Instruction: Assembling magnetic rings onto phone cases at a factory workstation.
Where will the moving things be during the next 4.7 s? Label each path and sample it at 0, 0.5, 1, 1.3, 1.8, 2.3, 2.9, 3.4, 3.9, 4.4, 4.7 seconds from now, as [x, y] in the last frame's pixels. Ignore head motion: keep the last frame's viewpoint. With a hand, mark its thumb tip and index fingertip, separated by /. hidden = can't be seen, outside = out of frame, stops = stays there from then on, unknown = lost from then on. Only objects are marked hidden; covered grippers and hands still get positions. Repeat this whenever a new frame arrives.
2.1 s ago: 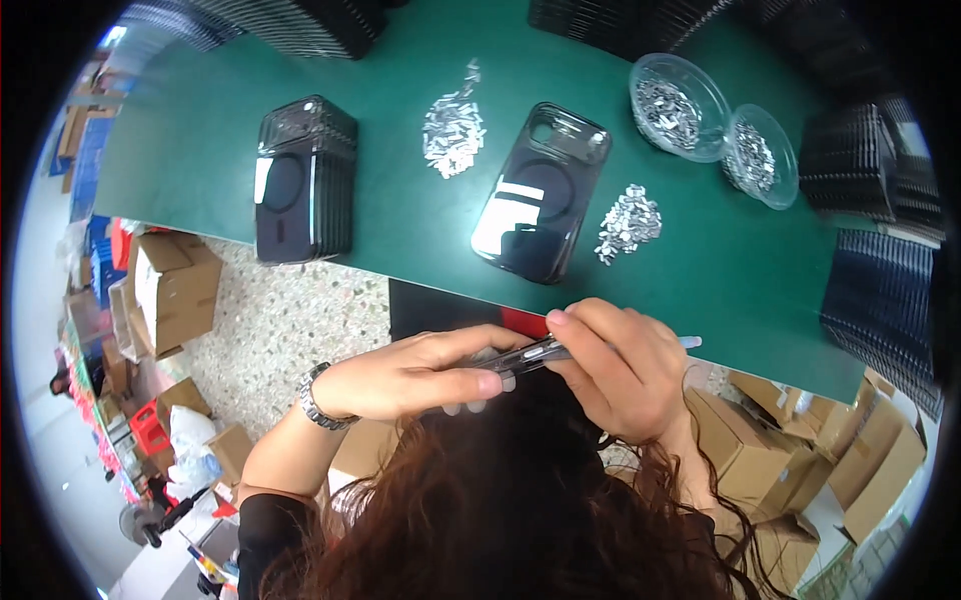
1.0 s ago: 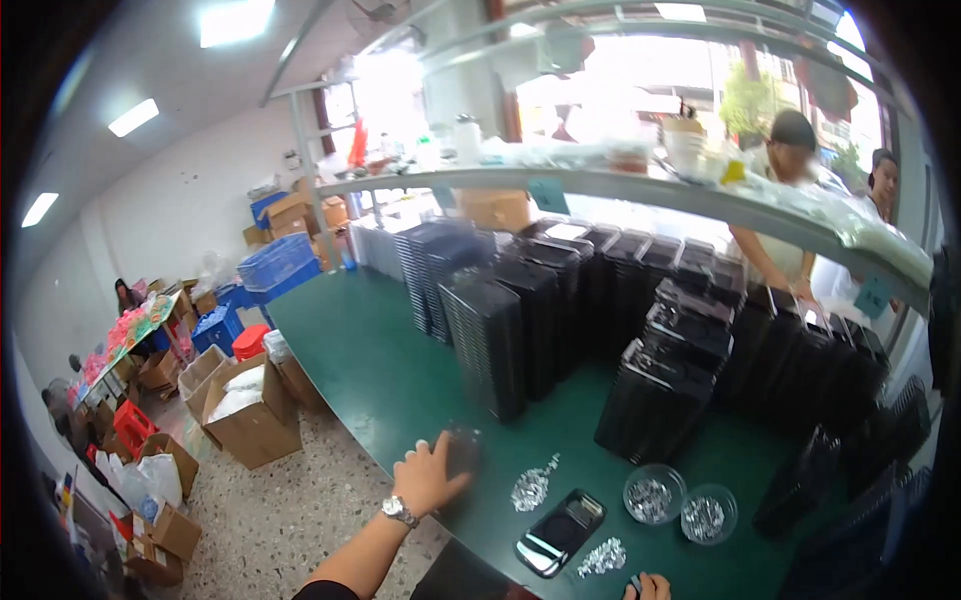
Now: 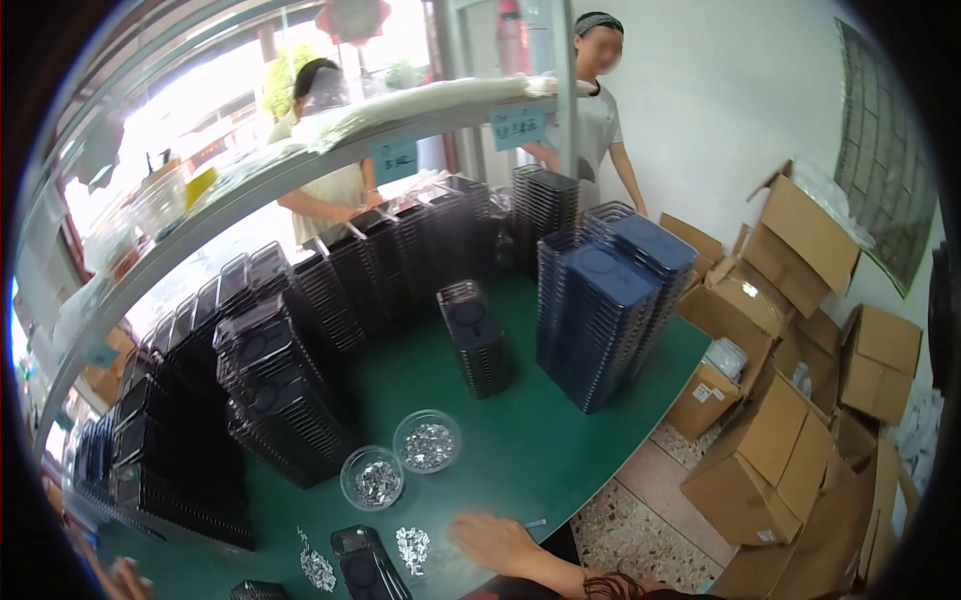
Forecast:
dark translucent phone case: [365, 564] [363, 541] [354, 537] [360, 553] outside outside outside outside outside outside outside
pale blue pen-like tool: [529, 525] [447, 536] [475, 528] [469, 520] [459, 505] [436, 518] [439, 531] [447, 572] outside outside outside
right hand: [459, 539]/[457, 526] [452, 541]/[451, 529] [443, 539]/[448, 530] [448, 545]/[449, 536] [449, 511]/[446, 503] [428, 525]/[429, 519] [426, 551]/[427, 548] [439, 598]/[436, 595] outside outside outside

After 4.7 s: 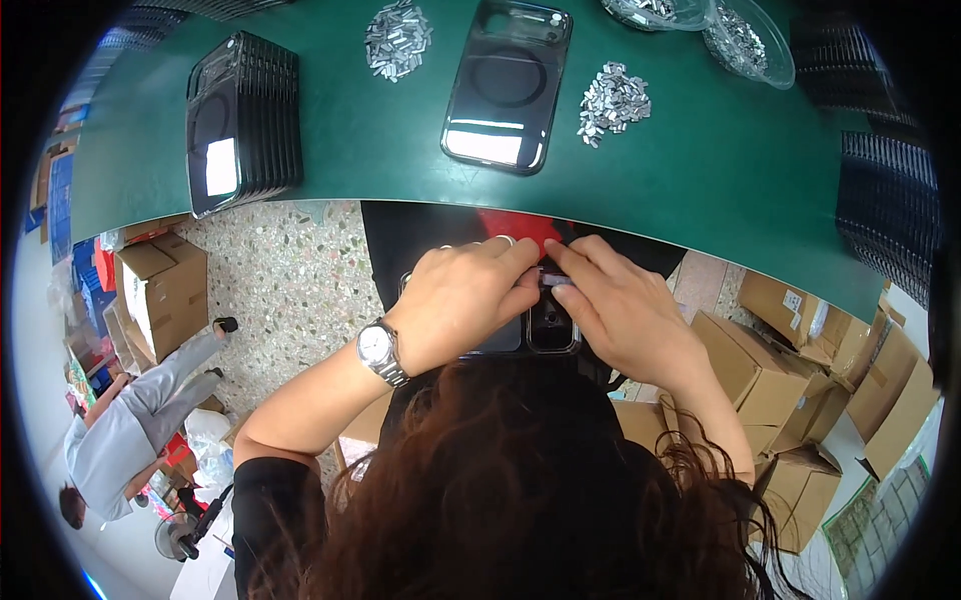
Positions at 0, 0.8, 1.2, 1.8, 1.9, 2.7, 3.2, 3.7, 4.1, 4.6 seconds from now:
dark translucent phone case: [518, 325] hidden hidden hidden hidden hidden [515, 317] [519, 314] [494, 306] [463, 299]
pale blue pen-like tool: [559, 280] hidden hidden hidden hidden [544, 273] [641, 298] [632, 299] [601, 228] [697, 6]
left hand: [530, 283]/[518, 266] [516, 286]/[515, 270] [513, 279]/[510, 277] [526, 289]/[520, 277] [521, 289]/[516, 278] [514, 284]/[508, 275] [502, 286]/[506, 275] [496, 285]/[498, 274] [482, 268]/[478, 262] [456, 256]/[460, 245]
right hand: [565, 287]/[559, 252] [542, 280]/[545, 276] [534, 282]/[528, 268] [549, 286]/[554, 278] [537, 285]/[543, 278] [532, 277]/[539, 270] [539, 291]/[539, 284] [530, 291]/[532, 283] [576, 223]/[570, 181] [654, 4]/outside

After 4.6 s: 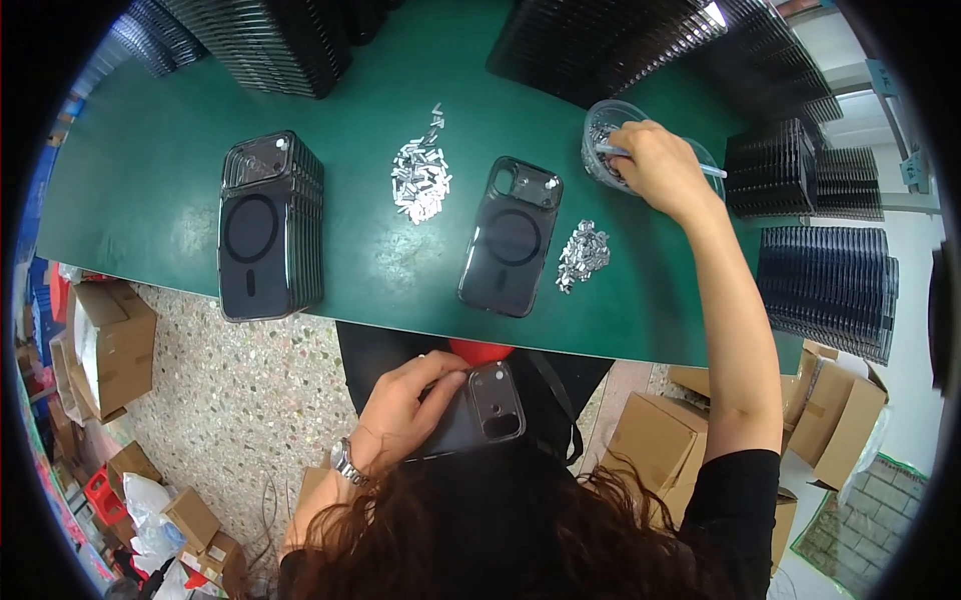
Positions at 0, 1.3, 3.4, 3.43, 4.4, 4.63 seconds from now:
dark translucent phone case: [463, 411] [504, 396] [263, 209] [260, 212] [247, 241] [247, 241]
dark translucent phone case: [510, 237] [510, 237] [510, 237] [510, 237] [515, 201] [455, 194]
pale blue pen-like tool: [653, 159] [575, 349] [594, 330] [591, 327] [594, 313] [603, 322]
left hand: [457, 377]/[458, 368] [498, 367]/[496, 359] [284, 210]/[205, 162] [286, 215]/[205, 166] [535, 228]/[517, 135] [477, 182]/[429, 101]
right hand: [619, 159]/[616, 145] [546, 363]/[540, 350] [577, 322]/[581, 306] [576, 322]/[580, 306] [584, 320]/[586, 298] [591, 323]/[594, 300]

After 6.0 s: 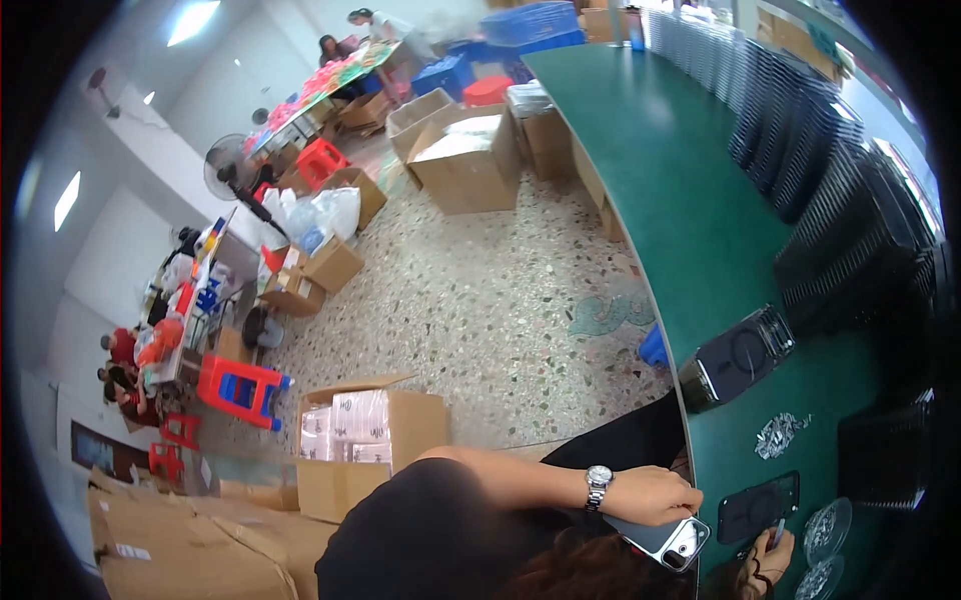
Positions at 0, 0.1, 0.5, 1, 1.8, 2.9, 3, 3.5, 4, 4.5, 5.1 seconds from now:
dark translucent phone case: [661, 535] [660, 536] [635, 553] [621, 562] [600, 566] [601, 560] [600, 559] [601, 554] [610, 552] [628, 554] [620, 543]
pale blue pen-like tool: [778, 534] [782, 542] [670, 551] [655, 555] [647, 576] [654, 566] [647, 567] [650, 588] outside [790, 460] [792, 443]
left hand: [686, 518]/[687, 514] [683, 518]/[684, 514] [661, 538]/[658, 535] [648, 544]/[647, 541] [634, 562]/[637, 556] [631, 555]/[635, 547] [631, 555]/[635, 547] [627, 541]/[630, 537] [627, 528]/[631, 528] [653, 538]/[652, 536] [646, 527]/[648, 526]
right hand: [767, 533]/[771, 535] [762, 536]/[763, 542] [661, 549]/[674, 540] [647, 553]/[657, 551] [642, 576]/[645, 571] [648, 571]/[655, 560] [646, 575]/[658, 562] [630, 564]/[634, 558] [633, 552]/[631, 552] [786, 455]/[788, 452] [788, 448]/[792, 445]

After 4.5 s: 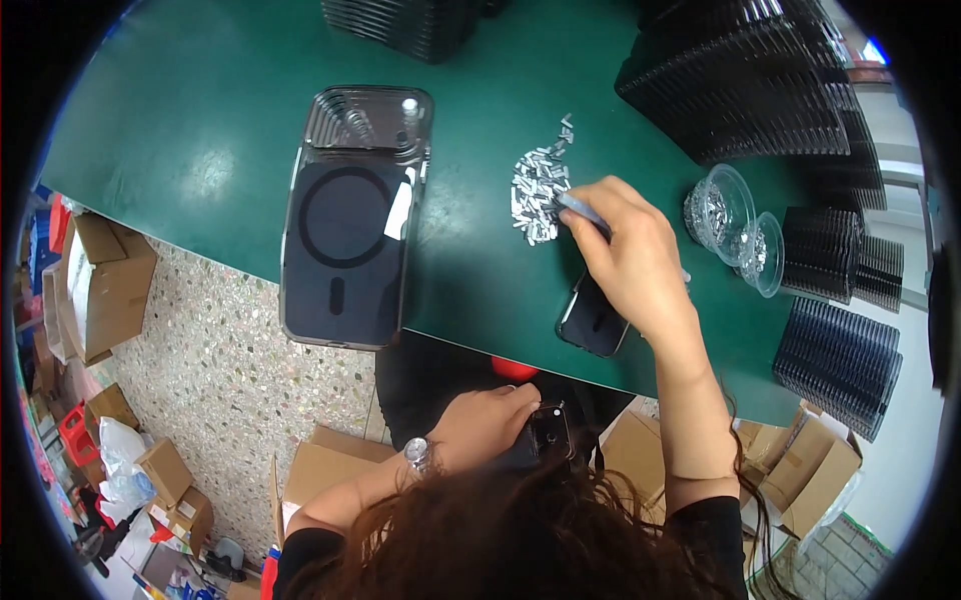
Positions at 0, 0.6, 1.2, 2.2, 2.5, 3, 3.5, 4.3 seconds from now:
dark translucent phone case: [533, 435] [515, 445] [542, 455] [537, 462] [535, 457] [528, 449] [521, 438] [505, 433]
pale blue pen-like tool: [586, 214] [566, 189] [679, 407] [574, 417] [575, 425] [563, 416] [604, 425] [613, 421]
left hand: [533, 407]/[530, 403] [513, 415]/[514, 407] [541, 421]/[539, 414] [546, 426]/[539, 419] [535, 426]/[527, 419] [530, 418]/[522, 412] [518, 410]/[513, 405] [494, 444]/[481, 421]
right hand: [574, 216]/[573, 206] [567, 203]/[569, 189] [647, 412]/[644, 402] [564, 426]/[567, 413] [564, 431]/[567, 423] [551, 419]/[552, 410] [540, 422]/[536, 410] [536, 432]/[542, 413]

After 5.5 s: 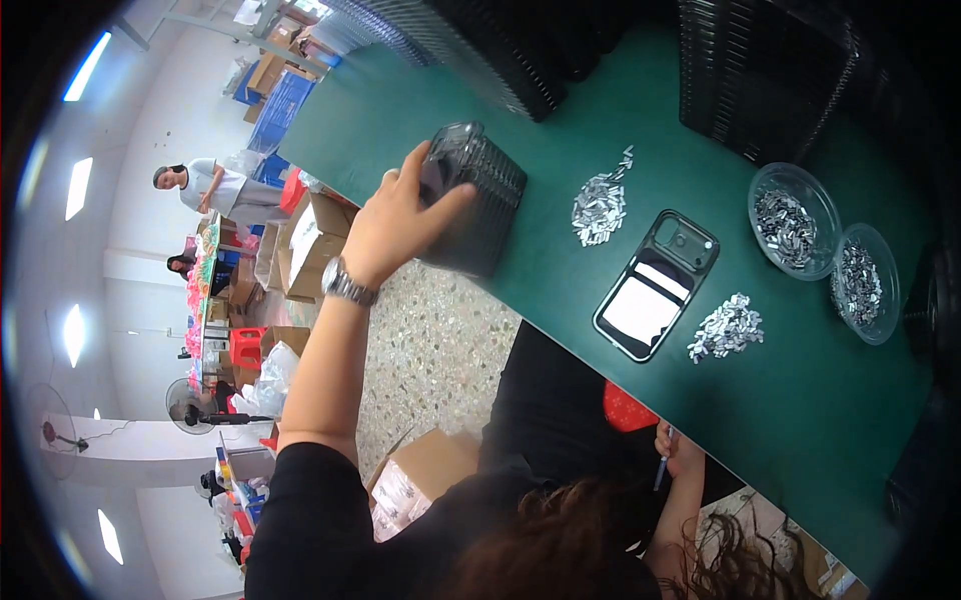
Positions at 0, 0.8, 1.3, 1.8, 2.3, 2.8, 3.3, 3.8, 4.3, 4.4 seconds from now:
dark translucent phone case: [446, 172] [444, 199] stops
dark translucent phone case: [656, 285] [673, 269] [566, 343] [570, 450] [564, 423] [620, 429] [632, 430] [638, 410] [630, 401] [628, 402]
pale blue pen-like tool: [662, 462] [659, 472] [635, 512] [665, 219] [655, 235] [640, 386] [660, 381] [663, 368] [678, 379] [680, 380]
left hand: [467, 196]/[419, 145] [686, 325]/[691, 223] [540, 286]/[570, 270] [561, 359]/[571, 364] [540, 349]/[546, 351] [600, 369]/[620, 364] [633, 376]/[648, 369] [637, 359]/[636, 349] [626, 348]/[634, 341] [627, 349]/[634, 343]
right hand: [680, 409]/[670, 418] [685, 411]/[683, 420] [610, 515]/[601, 495] [646, 223]/[654, 220] [625, 256]/[632, 265] [652, 395]/[655, 379] [667, 397]/[673, 389] [676, 377]/[672, 363] [673, 381]/[678, 335] [667, 386]/[670, 336]

